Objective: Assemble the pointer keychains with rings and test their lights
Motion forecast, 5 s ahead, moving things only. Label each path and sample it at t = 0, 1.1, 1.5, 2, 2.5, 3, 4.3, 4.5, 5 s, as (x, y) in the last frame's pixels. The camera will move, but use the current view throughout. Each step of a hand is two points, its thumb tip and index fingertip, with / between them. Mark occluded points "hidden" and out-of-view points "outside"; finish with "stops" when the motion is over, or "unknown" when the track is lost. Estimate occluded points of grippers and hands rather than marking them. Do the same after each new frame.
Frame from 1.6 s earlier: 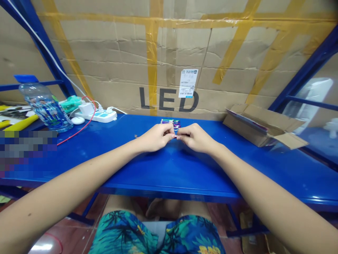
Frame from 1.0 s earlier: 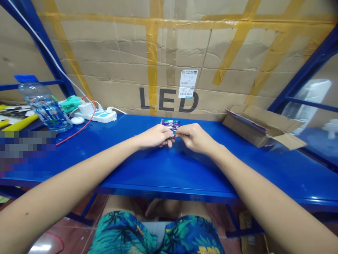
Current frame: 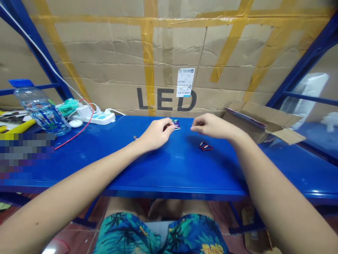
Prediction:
red pointer light: (168, 128) (170, 134) (168, 130) (168, 131) (169, 130) (169, 129) (167, 129) (168, 129) (169, 127)
red carabiner clip: (203, 145) (178, 137) (177, 131) (176, 130) (176, 129) (176, 128) (178, 135) (180, 139) (179, 139)
left hand: (175, 126)/(173, 131) (172, 136)/(172, 138) (173, 133)/(171, 134) (171, 133)/(170, 135) (171, 130)/(173, 129) (170, 131)/(173, 129) (169, 131)/(172, 128) (171, 132)/(170, 128) (172, 130)/(173, 126)
right hand: (192, 131)/(194, 133) (179, 138)/(183, 141) (176, 134)/(179, 134) (176, 129)/(180, 129) (178, 128)/(181, 131) (178, 127)/(178, 131) (173, 129)/(173, 127) (173, 131)/(176, 137) (173, 132)/(173, 138)

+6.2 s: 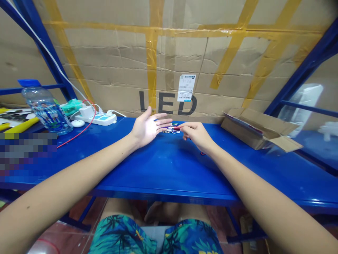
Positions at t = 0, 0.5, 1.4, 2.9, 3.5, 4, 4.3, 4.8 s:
red pointer light: (176, 128) (176, 129) (176, 129) (178, 128) (178, 128) (176, 124) (171, 116) (160, 120)
left hand: (159, 108)/(171, 114) (154, 106)/(169, 115) (154, 107)/(169, 115) (153, 106)/(170, 117) (153, 106)/(170, 116) (152, 102)/(167, 113) (149, 106)/(151, 110) (150, 117)/(152, 121)
right hand: (180, 128)/(179, 133) (180, 130)/(176, 133) (180, 130)/(174, 131) (179, 128)/(179, 133) (180, 128)/(179, 132) (177, 123)/(176, 128) (172, 116)/(171, 118) (164, 121)/(162, 123)

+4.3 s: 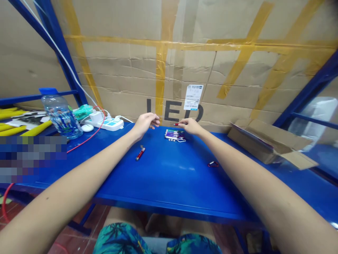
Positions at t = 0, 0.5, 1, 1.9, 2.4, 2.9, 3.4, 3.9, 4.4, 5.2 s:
red pointer light: (178, 125) (167, 128) (171, 129) stops
red pointer light: (140, 154) (140, 154) (140, 154) (140, 154) (141, 157) (196, 134) (203, 152) (189, 148) (184, 143) (184, 146)
red carabiner clip: (213, 164) (213, 164) (213, 164) (213, 164) (213, 164) (213, 164) (214, 163) (189, 162) stops
metal end cap with ring: (142, 147) (142, 147) (142, 147) (142, 147) (143, 147) (155, 149) (166, 151) stops
left hand: (156, 115)/(159, 119) (157, 125)/(159, 129) (156, 126)/(158, 129) (144, 142)/(148, 143) (146, 151)/(147, 152) (163, 149)/(165, 151) (165, 143)/(168, 147) (167, 145)/(169, 148) (169, 140)/(176, 142) (168, 145)/(168, 149)
right hand: (179, 124)/(177, 126) (170, 128)/(168, 130) (177, 129)/(174, 130) (180, 123)/(176, 122) (137, 166)/(139, 161) (196, 141)/(190, 134) (204, 166)/(207, 164) (188, 150)/(186, 152) (185, 148)/(179, 137) (184, 150)/(180, 149)

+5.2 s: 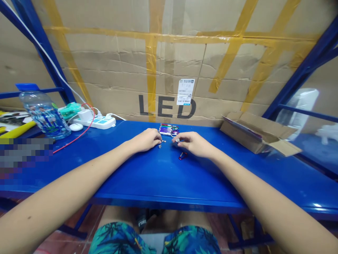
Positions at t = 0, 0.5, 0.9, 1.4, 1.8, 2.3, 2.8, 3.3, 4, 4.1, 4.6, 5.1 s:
red pointer light: (178, 141) (176, 142) (175, 142) (176, 143) (176, 143) (175, 141) (175, 142) (176, 142) (176, 140) (176, 140) (175, 140) (169, 138)
metal end cap with ring: (160, 146) (160, 146) (160, 146) (160, 146) (160, 146) (160, 146) (160, 146) (160, 146) (159, 146) (159, 146) (159, 146) (167, 135)
silver button battery: (162, 141) (170, 139) (174, 142) hidden hidden hidden hidden hidden hidden hidden hidden hidden
silver button battery: (163, 141) hidden hidden hidden (164, 142) (166, 136) (173, 141) hidden hidden hidden hidden hidden
silver button battery: (165, 141) (165, 141) (165, 141) (165, 141) (165, 141) (165, 141) (166, 141) (166, 142) (175, 138) (175, 138) hidden hidden
left hand: (161, 141)/(161, 144) (168, 138)/(168, 139) (173, 142)/(173, 144) (172, 143)/(174, 145) (164, 140)/(166, 141) (166, 135)/(165, 137) (174, 142)/(173, 144) (165, 142)/(168, 144) (174, 138)/(176, 139) (173, 138)/(176, 140) (161, 149)/(160, 146) (169, 135)/(167, 136)
right hand: (177, 144)/(173, 144) (176, 145)/(172, 145) (173, 146)/(171, 147) (174, 148)/(172, 147) (176, 145)/(172, 146) (175, 145)/(172, 145) (173, 147)/(173, 147) (177, 146)/(172, 145) (175, 145)/(174, 145) (175, 145)/(174, 146) (173, 145)/(172, 144) (167, 141)/(165, 145)

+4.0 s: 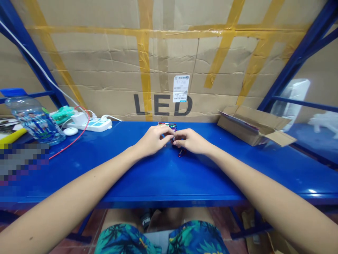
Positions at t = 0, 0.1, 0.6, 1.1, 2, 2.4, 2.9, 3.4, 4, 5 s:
red pointer light: (174, 138) (174, 138) (173, 138) (167, 136) (169, 132) (170, 135) (172, 143) (173, 142) (172, 142) (161, 134)
metal end cap with ring: (158, 145) (158, 145) (158, 145) (165, 133) (167, 133) (167, 135) hidden hidden hidden (164, 134)
left hand: (172, 136)/(174, 137) (171, 136)/(174, 138) (159, 148)/(159, 145) (167, 133)/(165, 135) (167, 135)/(166, 133) (166, 132)/(165, 143) (172, 142)/(169, 145) (172, 141)/(172, 144) (173, 143)/(170, 145) (165, 135)/(165, 134)
right hand: (174, 143)/(173, 143) (174, 143)/(173, 144) (172, 143)/(170, 142) (165, 139)/(163, 144) (169, 131)/(170, 132) (171, 137)/(170, 142) (173, 143)/(180, 149) (174, 143)/(182, 147) (174, 143)/(182, 147) (177, 155)/(183, 156)

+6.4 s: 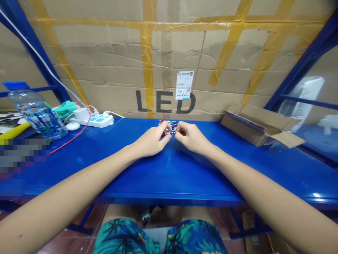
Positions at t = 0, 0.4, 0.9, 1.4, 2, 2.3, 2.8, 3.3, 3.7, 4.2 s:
red pointer light: (165, 133) (164, 135) (167, 128) (170, 134) (170, 135) (171, 135) (170, 135) (170, 135) (170, 136) (175, 132)
left hand: (172, 136)/(172, 133) (169, 136)/(168, 135) (164, 128)/(165, 126) (167, 119)/(172, 121) (151, 107)/(167, 119) (152, 107)/(167, 121) stops
right hand: (176, 133)/(180, 135) (173, 134)/(176, 138) (176, 133)/(174, 129) (174, 136)/(172, 140) (172, 137)/(172, 142) (172, 136)/(172, 141) (171, 137)/(172, 142) (171, 137)/(173, 142) (171, 137)/(173, 143) (174, 133)/(177, 140)

